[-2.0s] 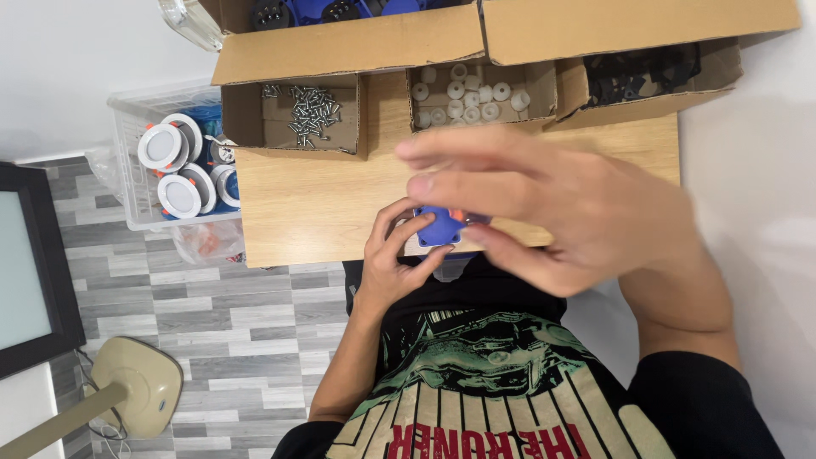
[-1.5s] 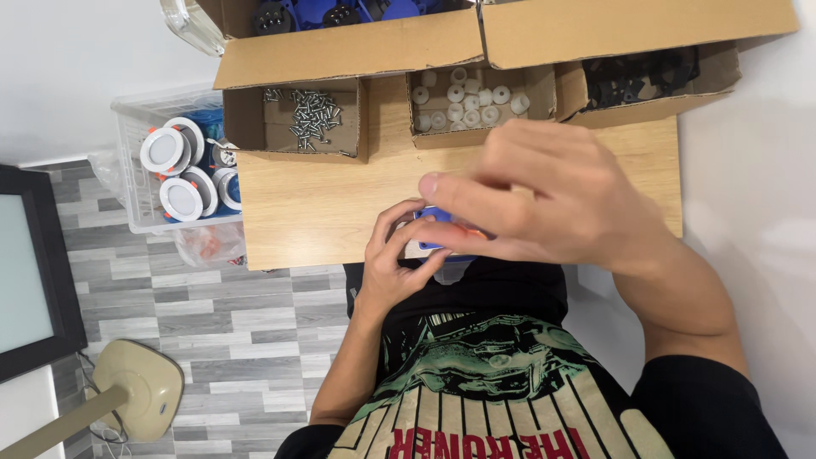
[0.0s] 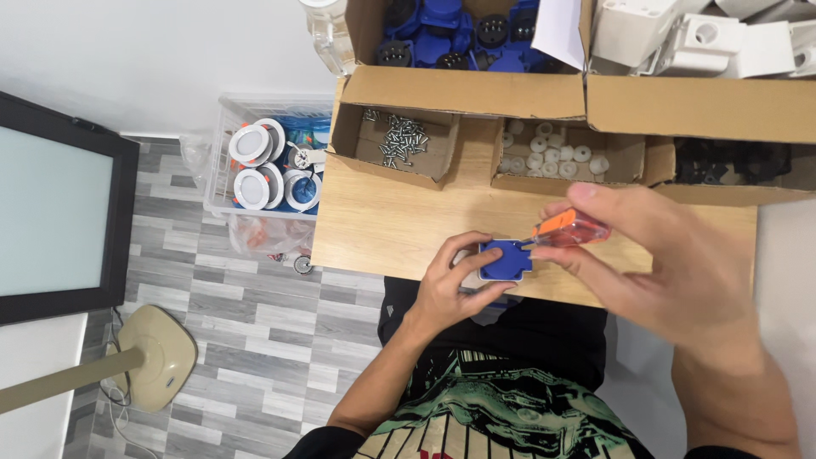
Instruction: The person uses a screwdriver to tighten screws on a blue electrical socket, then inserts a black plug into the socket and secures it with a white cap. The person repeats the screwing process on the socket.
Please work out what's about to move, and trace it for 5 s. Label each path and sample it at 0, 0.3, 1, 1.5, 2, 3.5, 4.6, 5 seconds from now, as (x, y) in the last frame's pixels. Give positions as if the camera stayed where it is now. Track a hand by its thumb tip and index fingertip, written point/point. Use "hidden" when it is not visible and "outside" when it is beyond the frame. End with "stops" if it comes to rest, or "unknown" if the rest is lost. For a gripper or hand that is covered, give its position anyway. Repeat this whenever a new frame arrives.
orange-handled screwdriver: (564, 229) (562, 240) (499, 147) (490, 143) (595, 217) (619, 362) (698, 312) (633, 303)
small silver screw: hidden hidden hidden hidden (417, 165) (460, 329) (521, 301) (518, 304)
left hand: (515, 291)/(500, 257) (517, 293)/(501, 261) (515, 296)/(501, 261) (510, 288)/(505, 259) (497, 301)/(485, 255) (470, 336)/(469, 323) (522, 310)/(510, 259) (515, 304)/(521, 257)
right hand: (551, 263)/(582, 198) (542, 266)/(585, 218) (501, 169)/(532, 136) (481, 157)/(518, 133) (628, 242)/(700, 232) (662, 353)/(699, 312) (713, 329)/(699, 292) (647, 319)/(712, 284)

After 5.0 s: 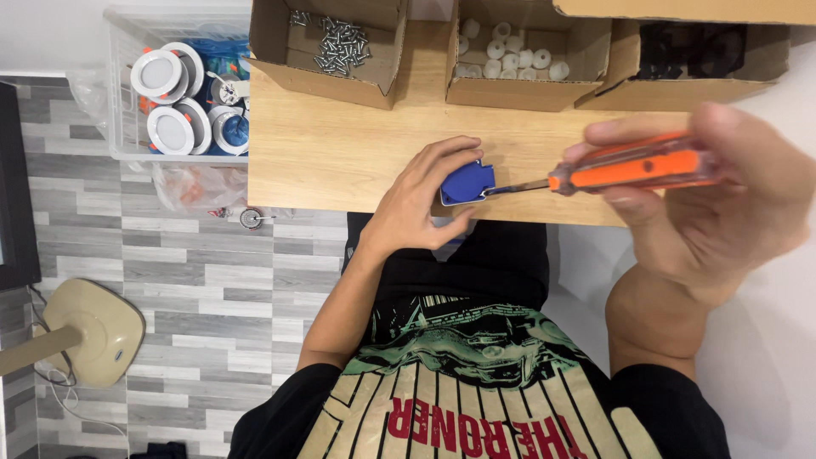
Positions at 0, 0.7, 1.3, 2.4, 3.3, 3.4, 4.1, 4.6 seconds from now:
orange-handled screwdriver: (612, 172) (603, 155) (589, 180) (579, 188) (579, 187) (584, 179) (577, 195) (575, 187)
right hand: (623, 194)/(710, 124) (582, 188)/(659, 94) (595, 207)/(619, 127) (569, 219)/(583, 154) (571, 219)/(584, 158) (539, 207)/(589, 148) (606, 217)/(582, 168) (512, 210)/(585, 143)

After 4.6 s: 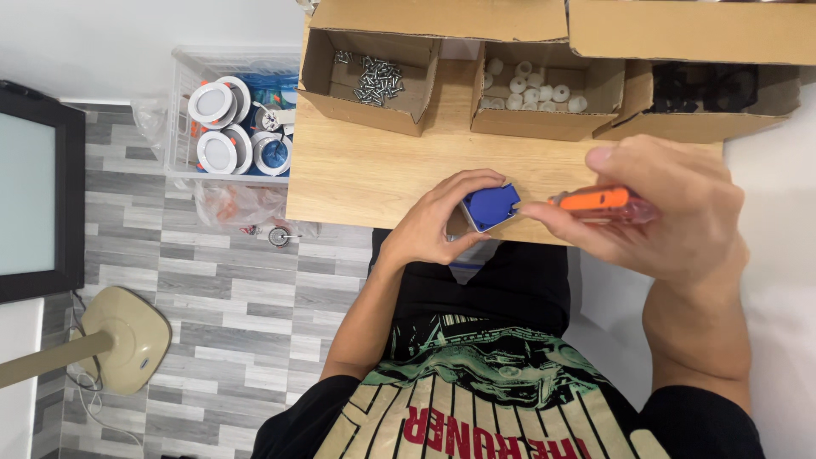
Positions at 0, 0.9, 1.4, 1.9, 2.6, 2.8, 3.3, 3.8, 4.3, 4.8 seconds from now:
orange-handled screwdriver: (589, 204) (578, 198) (583, 208) (588, 217) (585, 162) (581, 154) (599, 93) (461, 72) (466, 76) (573, 130)
small silver screw: (513, 212) (512, 211) (516, 209) (521, 203) (512, 189) stops
left hand: (493, 240)/(503, 191) (492, 241)/(504, 191) (494, 239)/(504, 190) (497, 236)/(505, 188) (511, 247)/(491, 184) (522, 233)/(489, 174) (518, 233)/(488, 178) (515, 228)/(490, 173) (515, 234)/(491, 176) (456, 198)/(444, 162)
right hand: (531, 225)/(597, 165) (528, 236)/(583, 160) (544, 237)/(583, 176) (609, 235)/(574, 195) (547, 177)/(614, 124) (546, 155)/(628, 109) (622, 100)/(626, 63) (465, 95)/(494, 59) (463, 99)/(491, 60) (590, 148)/(659, 144)

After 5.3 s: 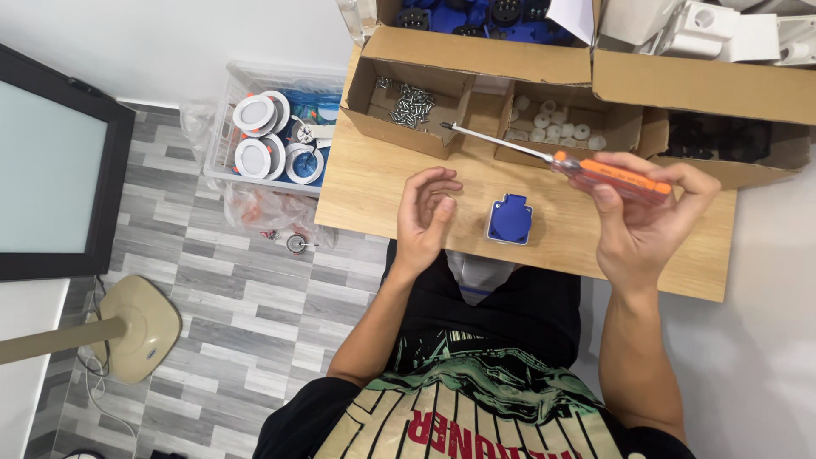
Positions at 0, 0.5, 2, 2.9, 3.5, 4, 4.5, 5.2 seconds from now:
orange-handled screwdriver: (589, 172) (602, 233) (641, 267) (630, 216) (614, 226) (613, 229) stops
small silver screw: (446, 125) (454, 191) hidden (532, 220) (531, 223) (524, 229) (527, 225) (531, 225)
left hand: (453, 207)/(446, 179) (457, 214)/(458, 187) (501, 309)/(505, 293) (522, 251)/(522, 201) stops
right hand: (605, 188)/(658, 185) (630, 250)/(669, 245) (654, 284)/(719, 253) (640, 238)/(699, 192) (616, 249)/(652, 193) (572, 251)/(647, 195) (612, 263)/(643, 194) (624, 256)/(643, 198)

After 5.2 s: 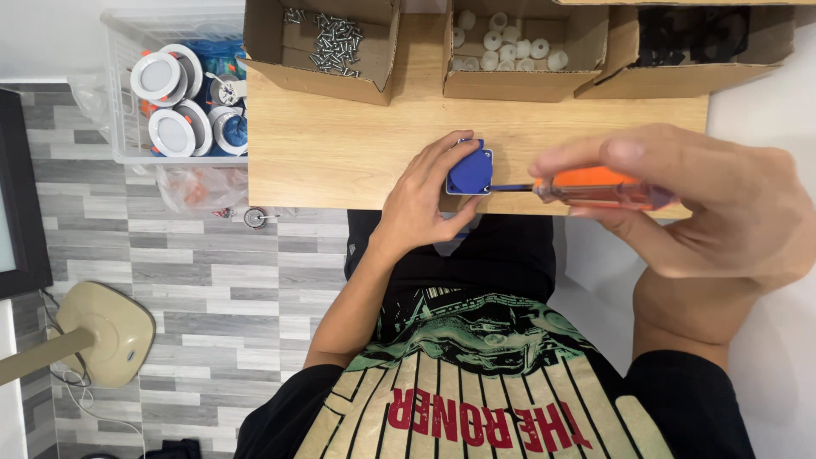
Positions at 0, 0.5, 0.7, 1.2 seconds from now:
right hand: (598, 207)/(623, 144) (509, 214)/(611, 163) (571, 202)/(592, 169) (523, 209)/(596, 163)

